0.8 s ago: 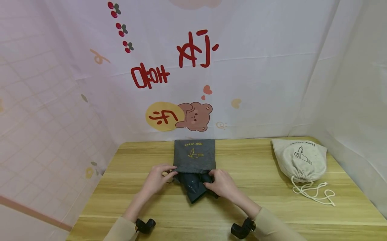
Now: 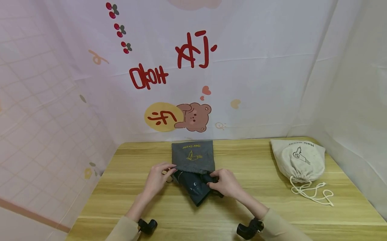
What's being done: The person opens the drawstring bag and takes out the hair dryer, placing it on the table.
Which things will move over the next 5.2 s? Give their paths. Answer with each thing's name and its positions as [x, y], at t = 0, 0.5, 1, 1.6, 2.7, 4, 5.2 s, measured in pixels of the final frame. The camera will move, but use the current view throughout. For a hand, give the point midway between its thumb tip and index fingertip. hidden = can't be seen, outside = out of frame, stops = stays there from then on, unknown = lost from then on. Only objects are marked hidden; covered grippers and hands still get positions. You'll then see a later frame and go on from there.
dark teal hair dryer: [195, 185] [194, 188] [191, 199] [191, 213] [188, 221] [187, 214] [188, 217]
left hand: [176, 169] [172, 169] [175, 173] [176, 175] [174, 182] [174, 186] [177, 184]
right hand: [210, 182] [208, 184] [206, 188] [203, 197] [199, 201] [197, 198] [199, 195]

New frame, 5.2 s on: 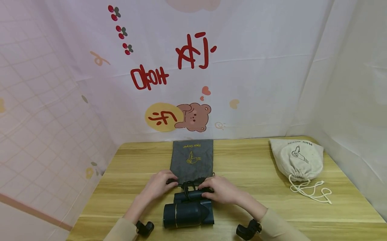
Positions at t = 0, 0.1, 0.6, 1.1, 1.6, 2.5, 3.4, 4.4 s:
left hand: [178, 183] [178, 182] [177, 176] [181, 177] [199, 182] [223, 184] [237, 184] [247, 185]
right hand: [200, 194] [200, 193] [209, 189] [222, 182] [237, 177] [274, 170] [290, 172] [292, 174]

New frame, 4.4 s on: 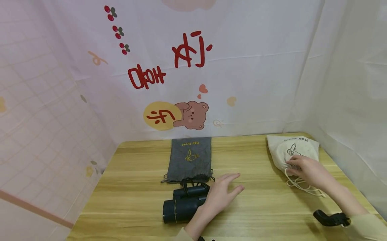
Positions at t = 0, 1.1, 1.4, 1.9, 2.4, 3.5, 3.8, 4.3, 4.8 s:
cream drawstring bag: [293, 153] [282, 157] [280, 158] [275, 159] [271, 160] [267, 162] [264, 162] [255, 161] [245, 158]
left hand: [244, 181] [254, 180] [255, 180] [258, 176] [258, 175] [252, 178] [247, 177] [239, 173] [231, 169]
right hand: [288, 169] [274, 171] [270, 171] [265, 173] [259, 174] [260, 179] [255, 178] [246, 172] [239, 166]

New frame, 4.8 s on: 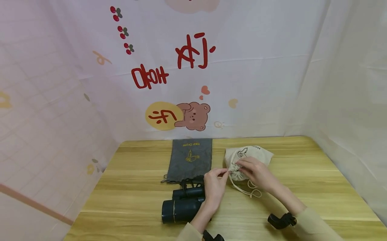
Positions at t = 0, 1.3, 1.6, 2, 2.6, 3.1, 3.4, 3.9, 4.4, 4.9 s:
left hand: [232, 171] [238, 175] [239, 175] [239, 175] [240, 178] [240, 179] [241, 178] [243, 178] [242, 179] [241, 181]

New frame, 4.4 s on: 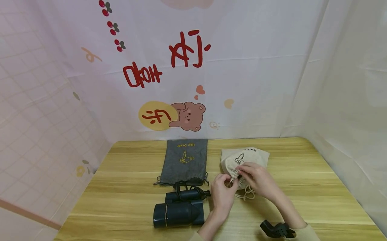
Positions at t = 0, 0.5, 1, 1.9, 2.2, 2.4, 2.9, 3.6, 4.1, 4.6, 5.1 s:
right hand: [239, 172] [240, 170] [240, 174] [244, 168] [244, 172] [244, 172] [248, 168] [253, 160] [253, 155] [252, 148] [251, 144]

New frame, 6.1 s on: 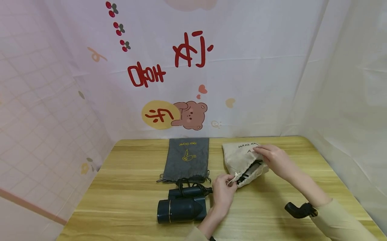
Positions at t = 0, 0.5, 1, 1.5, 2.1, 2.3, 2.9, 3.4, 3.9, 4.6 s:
left hand: [237, 181] [236, 179] [235, 176] [236, 177] [237, 179] [238, 179] [239, 171] [242, 164] [246, 163] [244, 171]
right hand: [259, 153] [260, 141] [258, 134] [257, 140] [260, 158] [260, 162] [269, 168] [271, 175] [264, 181] [259, 180]

